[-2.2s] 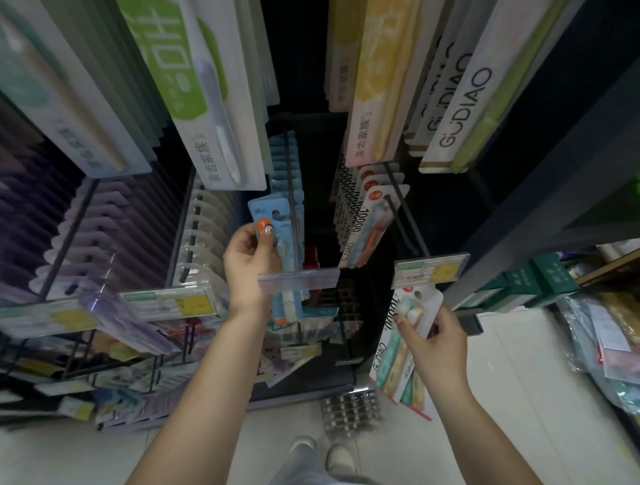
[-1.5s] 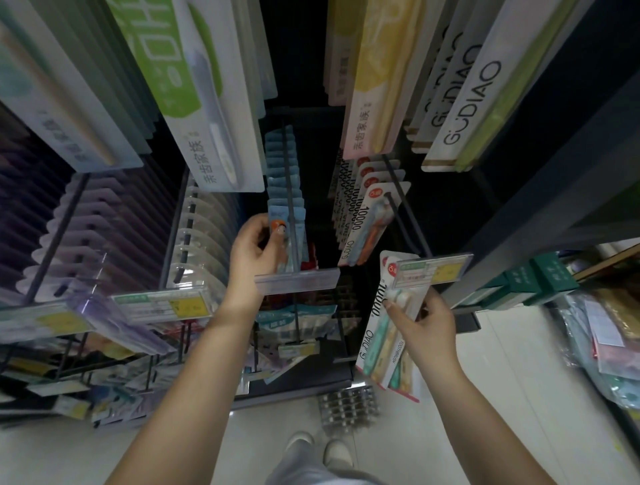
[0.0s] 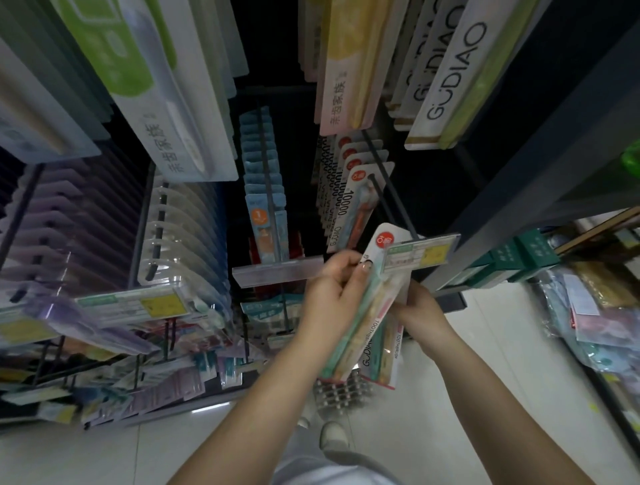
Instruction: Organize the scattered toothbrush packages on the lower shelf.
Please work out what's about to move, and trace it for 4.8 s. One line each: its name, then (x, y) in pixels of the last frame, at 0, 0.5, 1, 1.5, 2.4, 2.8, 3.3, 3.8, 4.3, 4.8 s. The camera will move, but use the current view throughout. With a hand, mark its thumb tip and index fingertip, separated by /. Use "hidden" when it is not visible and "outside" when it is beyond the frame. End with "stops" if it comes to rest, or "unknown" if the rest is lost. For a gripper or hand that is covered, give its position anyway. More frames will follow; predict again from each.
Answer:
white GODIAO twin toothbrush pack: (367, 303) (386, 309) (370, 260) (370, 215) (374, 199) (374, 199) hidden hidden hidden hidden
white GODIAO twin toothbrush pack: (386, 345) (396, 361) (389, 322) (388, 312) (383, 298) (389, 295) (367, 249) (364, 228) (369, 242) (369, 242)
left hand: (365, 262)/(372, 266) (380, 262)/(387, 259) (362, 228)/(363, 228) (352, 215)/(353, 208) (384, 226)/(390, 233) (382, 223)/(384, 227) (363, 197)/(366, 200) (350, 232)/(341, 216) (298, 313)/(280, 280) (89, 414)/(55, 381)
right hand: (371, 298)/(372, 278) (380, 287)/(380, 285) (382, 293)/(386, 278) (381, 291)/(385, 271) (387, 276)/(386, 259) (391, 262)/(396, 252) (368, 223)/(375, 224) (383, 231)/(374, 235) (312, 321)/(319, 292) (155, 389)/(149, 361)

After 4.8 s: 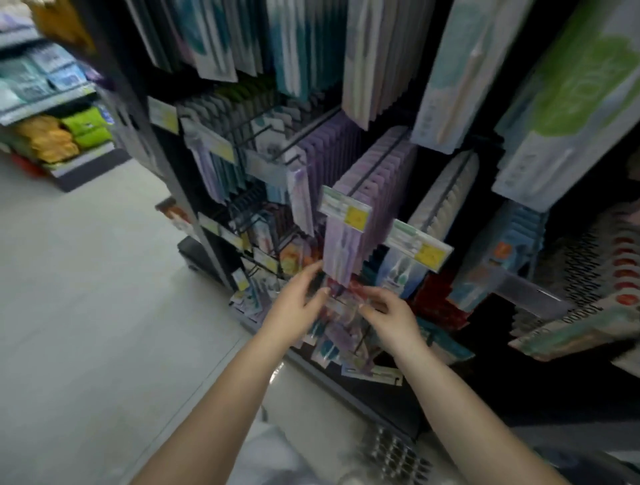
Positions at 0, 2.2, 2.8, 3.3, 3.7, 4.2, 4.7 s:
red Cnice toothbrush multipack: (342, 305) (341, 298) (339, 308) (328, 321) (340, 347) (388, 392) (413, 409)
teal Cnice toothbrush multipack: (440, 342) (440, 342) (440, 342) (440, 342) (440, 342) (419, 334) (420, 338)
left hand: (327, 284)/(323, 255) (332, 278)/(323, 261) (323, 298)/(330, 298) (313, 308)/(321, 303) (327, 333)/(331, 334) (389, 319)/(393, 304) (403, 325)/(406, 325)
right hand: (357, 302)/(360, 285) (360, 308)/(365, 296) (354, 308)/(353, 304) (350, 320)/(345, 315) (360, 346)/(357, 339) (408, 388)/(405, 386) (442, 409)/(436, 405)

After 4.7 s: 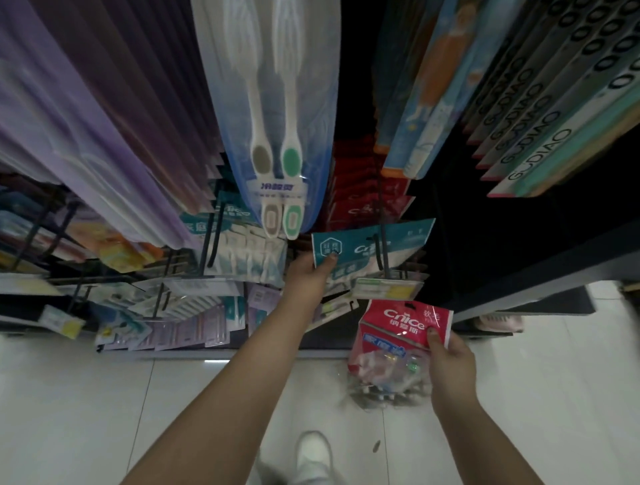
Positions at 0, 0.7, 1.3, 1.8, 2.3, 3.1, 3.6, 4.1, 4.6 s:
red Cnice toothbrush multipack: (397, 348) (453, 353) (397, 334) (379, 313) (384, 292) (380, 276) (371, 240) (358, 245) (358, 245)
teal Cnice toothbrush multipack: (368, 258) (366, 323) (324, 386) (301, 419) (330, 388) (340, 375) (344, 330) (340, 361) (308, 388)
left hand: (334, 252)/(339, 248) (319, 285)/(331, 289) (268, 327)/(276, 339) (340, 311)/(339, 297) (347, 272)/(340, 294) (341, 259)/(334, 282) (339, 222)/(336, 224) (312, 239)/(320, 259) (270, 282)/(271, 313)
right hand: (432, 328)/(424, 328) (487, 335)/(475, 337) (427, 310)/(418, 310) (404, 297)/(393, 291) (402, 289)/(388, 288) (397, 265)/(388, 267) (396, 222)/(391, 223) (402, 319)/(391, 313) (309, 365)/(297, 370)

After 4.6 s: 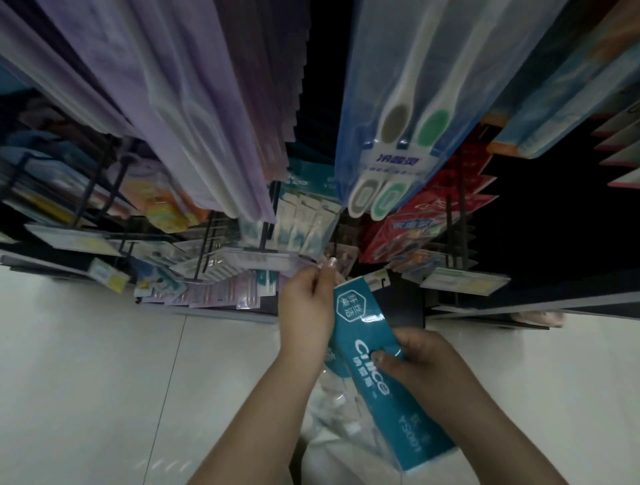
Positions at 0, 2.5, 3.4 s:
teal Cnice toothbrush multipack: (375, 380) (272, 216) (276, 215)
left hand: (329, 261)/(331, 294) (224, 190)/(219, 177) (214, 287)/(228, 278)
right hand: (371, 353)/(359, 358) (309, 190)/(311, 184) (352, 280)/(344, 283)

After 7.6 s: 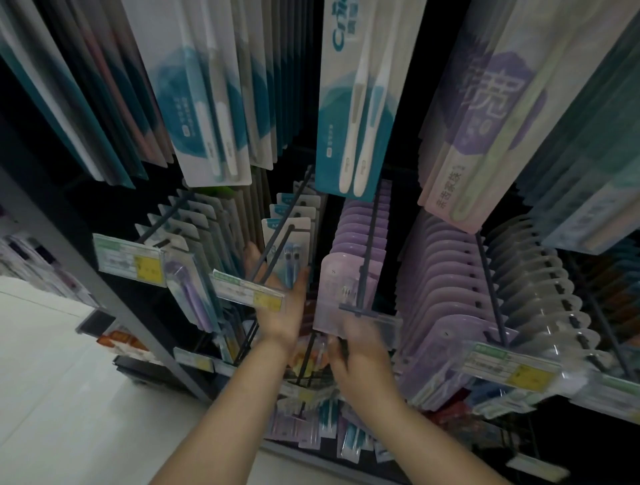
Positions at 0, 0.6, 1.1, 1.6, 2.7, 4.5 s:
left hand: (306, 262)/(257, 240) (308, 239)/(264, 214) (223, 307)/(213, 299) (204, 266)/(157, 253) (419, 368)/(410, 337) (499, 418)/(472, 357)
right hand: (339, 337)/(323, 333) (314, 304)/(299, 287) (270, 304)/(260, 271) (271, 302)/(263, 279) (448, 379)/(444, 384) (552, 407)/(564, 368)

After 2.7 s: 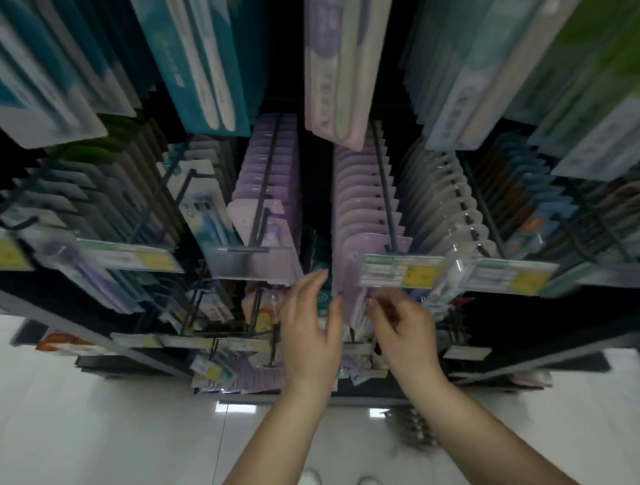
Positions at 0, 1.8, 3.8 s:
left hand: (334, 294)/(325, 268) (422, 321)/(397, 275) (481, 273)/(473, 272)
right hand: (365, 298)/(361, 302) (463, 301)/(473, 266) (570, 255)/(543, 249)

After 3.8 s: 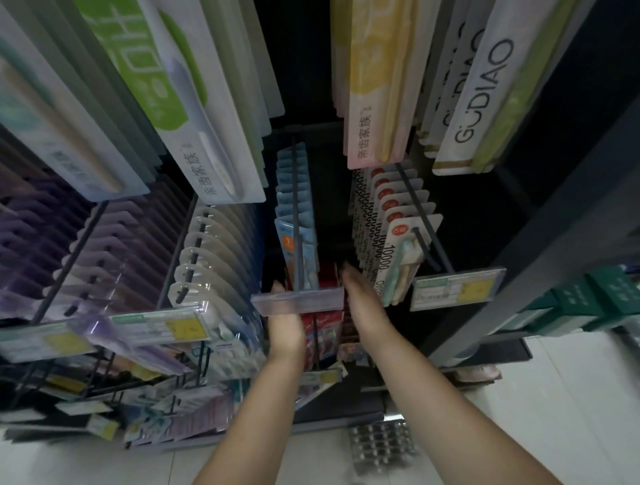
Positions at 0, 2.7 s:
right hand: (349, 268)/(345, 262) (422, 279)/(401, 285)

